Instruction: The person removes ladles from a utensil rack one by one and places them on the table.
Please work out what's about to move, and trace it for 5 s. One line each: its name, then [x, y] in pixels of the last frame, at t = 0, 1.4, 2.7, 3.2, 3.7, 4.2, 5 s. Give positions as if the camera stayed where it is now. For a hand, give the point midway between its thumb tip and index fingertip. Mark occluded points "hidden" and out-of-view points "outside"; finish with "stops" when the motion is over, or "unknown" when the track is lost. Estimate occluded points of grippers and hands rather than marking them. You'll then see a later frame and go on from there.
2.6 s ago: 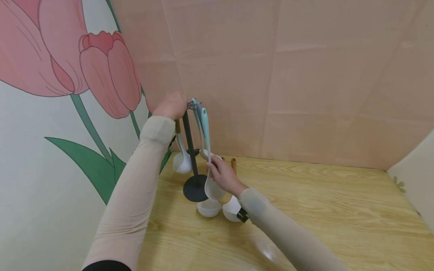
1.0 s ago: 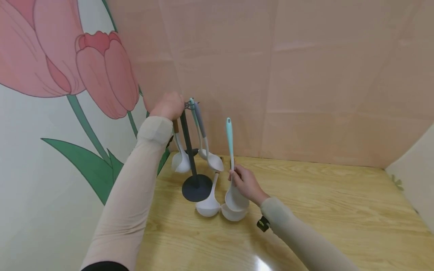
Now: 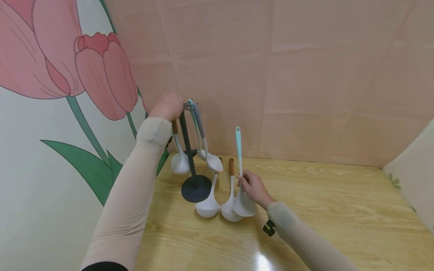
white ladle with teal handle: [241, 172] [252, 186] [252, 193] stops
right hand: [246, 178] [260, 192] [260, 196] [261, 194] [260, 189] [255, 185] [242, 182]

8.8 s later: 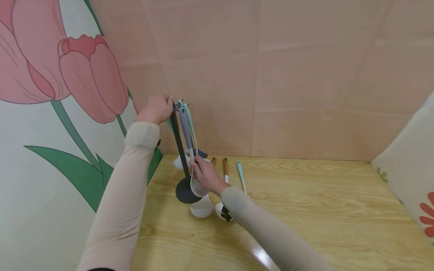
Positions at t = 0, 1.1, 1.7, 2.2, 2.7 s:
white ladle with gray-purple handle: [191, 152] [198, 152] [205, 157] [208, 159] [215, 160]
right hand: [198, 164] [204, 166] [212, 169] [216, 171] [222, 173]

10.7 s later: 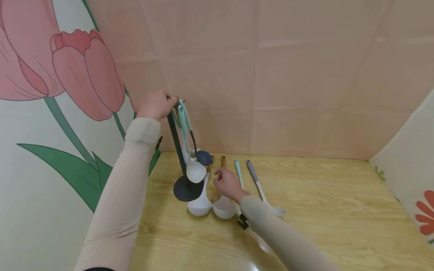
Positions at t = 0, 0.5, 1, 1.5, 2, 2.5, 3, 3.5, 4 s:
white ladle with teal handle: [186, 144] [186, 144] [189, 146] [185, 148] [185, 149] [189, 151] stops
right hand: [222, 177] [210, 171] [198, 162] [193, 163] [195, 161] [195, 167] stops

